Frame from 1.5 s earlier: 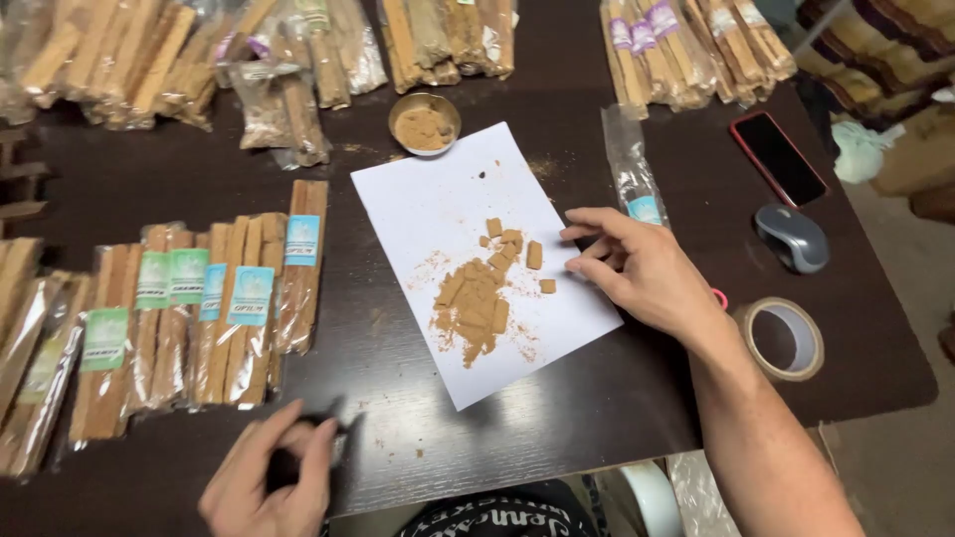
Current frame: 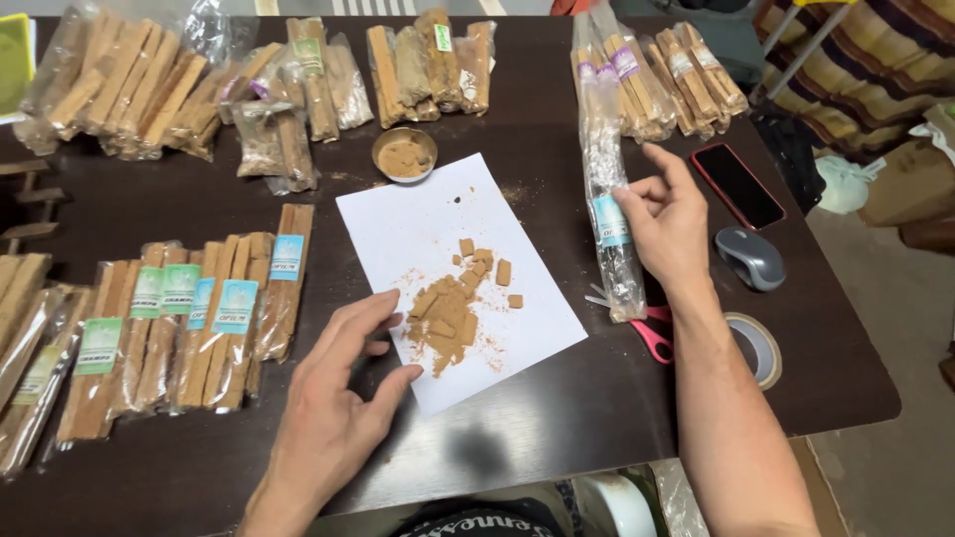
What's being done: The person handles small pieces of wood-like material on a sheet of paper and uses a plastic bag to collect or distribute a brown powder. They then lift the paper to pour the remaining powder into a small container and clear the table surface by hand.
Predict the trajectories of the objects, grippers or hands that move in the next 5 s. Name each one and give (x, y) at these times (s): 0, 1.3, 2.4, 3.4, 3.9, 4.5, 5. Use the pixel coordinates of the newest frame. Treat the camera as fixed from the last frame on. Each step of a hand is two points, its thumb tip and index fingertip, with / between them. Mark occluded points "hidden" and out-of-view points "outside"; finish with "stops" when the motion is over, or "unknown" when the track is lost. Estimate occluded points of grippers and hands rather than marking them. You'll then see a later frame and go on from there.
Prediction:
long clear plastic bag with blue label: (609, 209) (673, 379) (634, 354) (643, 360) (642, 360) stops
white paper sheet with brown pieces and powder: (460, 280) (460, 280) (460, 280) (460, 280) (460, 280) (466, 269) (514, 299)
wide blue-label packet of wood sticks: (233, 321) (233, 321) (198, 274) (202, 284) stops
narrow blue-label packet of darker wood sticks: (284, 280) (284, 280) (241, 240) (230, 286) stops
slim blue-label packet of wood sticks: (197, 321) (197, 321) (197, 321) (133, 273) (139, 299) stops
left hand: (413, 365)/(399, 297) (275, 532)/(245, 481) (274, 274)/(249, 272) (155, 291)/(114, 301) (355, 408)/(279, 339) (373, 238)/(356, 223) (453, 261)/(441, 244)
right hand: (617, 190)/(643, 147) (688, 355)/(677, 355) (628, 354)/(650, 319) (636, 354)/(657, 323) (637, 360)/(656, 333) (634, 365)/(651, 329) (630, 367)/(652, 327)

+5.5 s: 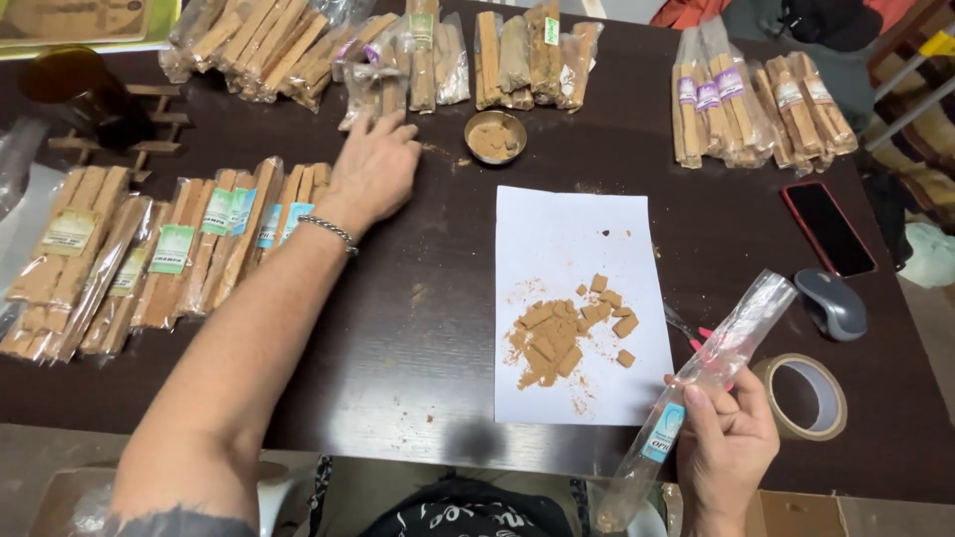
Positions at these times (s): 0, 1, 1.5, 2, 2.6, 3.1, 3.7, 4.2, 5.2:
long clear plastic bag with blue label: (698, 388) (695, 388) (696, 395) (698, 396) (695, 394) (700, 399) (694, 396) (699, 402) (714, 373)
small clear bag of short wood pieces: (373, 92) (341, 98) stops
left hand: (410, 162)/(415, 153) (440, 302)/(466, 256) (425, 166)/(421, 131) (459, 220)/(484, 190) (446, 123)/(457, 139) (437, 69)/(452, 131) (463, 259)/(410, 313) (497, 106)/(474, 177) (199, 377)/(256, 429)

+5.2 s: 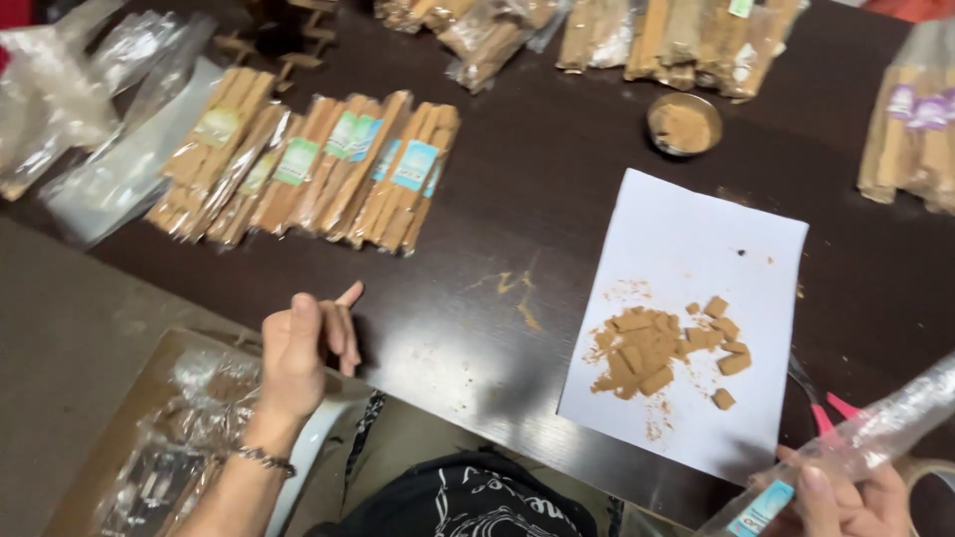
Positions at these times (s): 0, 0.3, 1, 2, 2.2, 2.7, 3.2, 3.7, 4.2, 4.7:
long clear plastic bag with blue label: (836, 455) (829, 456) (833, 449) (823, 463) (819, 462) (808, 465) (827, 463) (822, 471) (821, 470) (814, 469)
white paper sheet with brown pieces and powder: (689, 321) (689, 321) (689, 321) (689, 321) (689, 321) (689, 321) (689, 321) (689, 321) (710, 316) (711, 316)
left hand: (303, 295)/(338, 357) (484, 291)/(480, 367) (493, 300)/(484, 368) (407, 262)/(401, 333) (393, 322)/(345, 378) (488, 284)/(458, 334) (512, 262)/(506, 350) (572, 299)/(565, 382) (563, 267)/(587, 356) (453, 299)/(401, 360)
right hand: (810, 467)/(843, 443) (813, 460)/(852, 446) (812, 450)/(825, 428) (813, 460)/(853, 433) (807, 459)/(849, 436) (811, 455)/(842, 440) (808, 458)/(850, 437) (807, 464)/(848, 444) (806, 464)/(844, 445) (801, 469)/(834, 452)

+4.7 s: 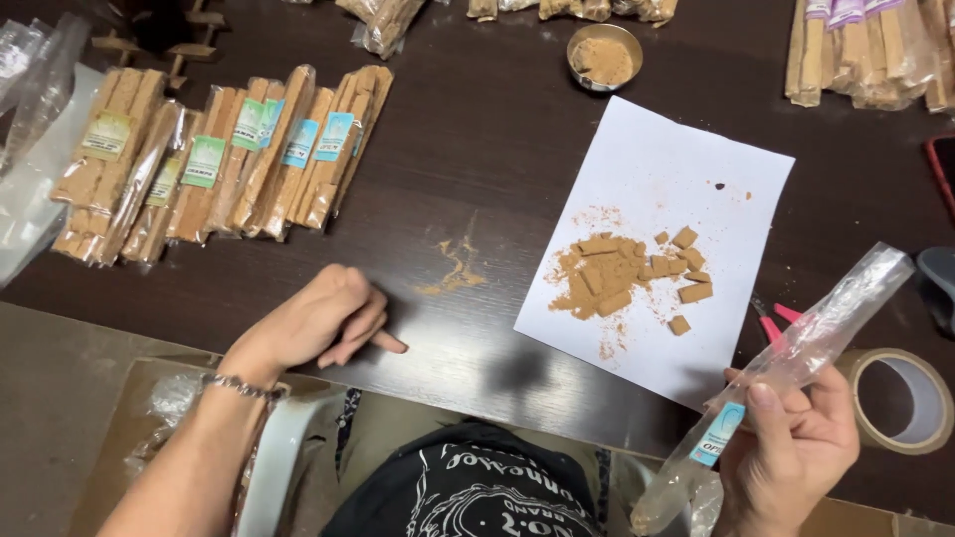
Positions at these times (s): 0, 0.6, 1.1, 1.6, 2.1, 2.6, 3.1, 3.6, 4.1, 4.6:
long clear plastic bag with blue label: (768, 380) (776, 382) (775, 382) (772, 385) (775, 385) (755, 376) (683, 347) (612, 347) (617, 304) (608, 311)
left hand: (383, 277)/(341, 348) (358, 166)/(395, 250) (399, 179)/(435, 263) (472, 247)/(440, 318) (569, 149)/(508, 231) (476, 202)/(471, 273) (501, 215)/(429, 248) (629, 280)/(634, 227) (637, 226)/(614, 188) (619, 368)/(618, 317)
right hand: (755, 382)/(786, 360) (760, 379)/(795, 353) (763, 376)/(798, 357) (763, 379)/(799, 356) (760, 379)/(804, 351) (741, 375)/(790, 346) (665, 357)/(720, 308) (596, 364)/(655, 306) (623, 397)/(666, 332) (639, 400)/(682, 344)

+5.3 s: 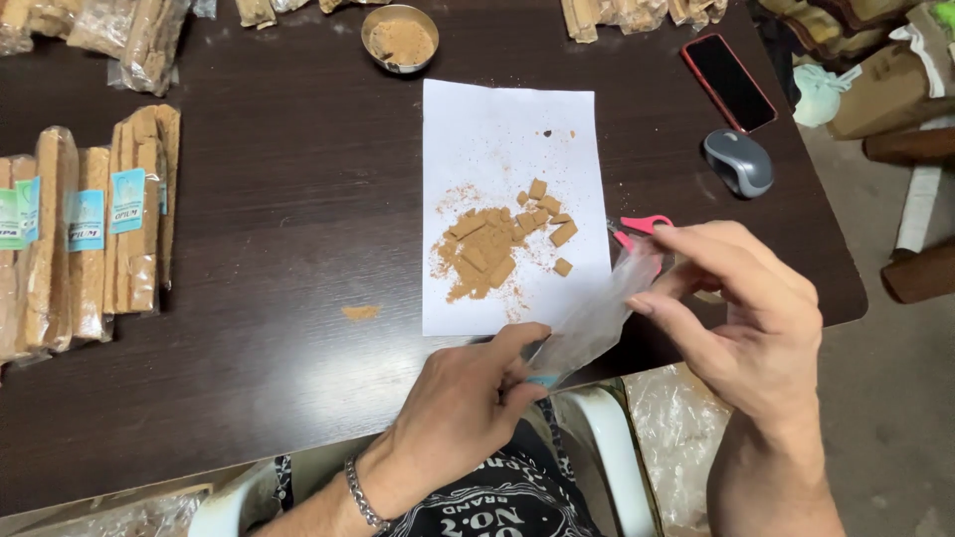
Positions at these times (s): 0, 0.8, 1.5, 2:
long clear plastic bag with blue label: (582, 331) (592, 359) (574, 377) (556, 363)
left hand: (538, 389)/(544, 337) (529, 398)/(535, 370) (486, 469)/(493, 415) (429, 420)/(419, 447)
right hand: (630, 300)/(659, 233) (688, 359)/(725, 305) (717, 341)/(677, 295) (750, 330)/(716, 356)

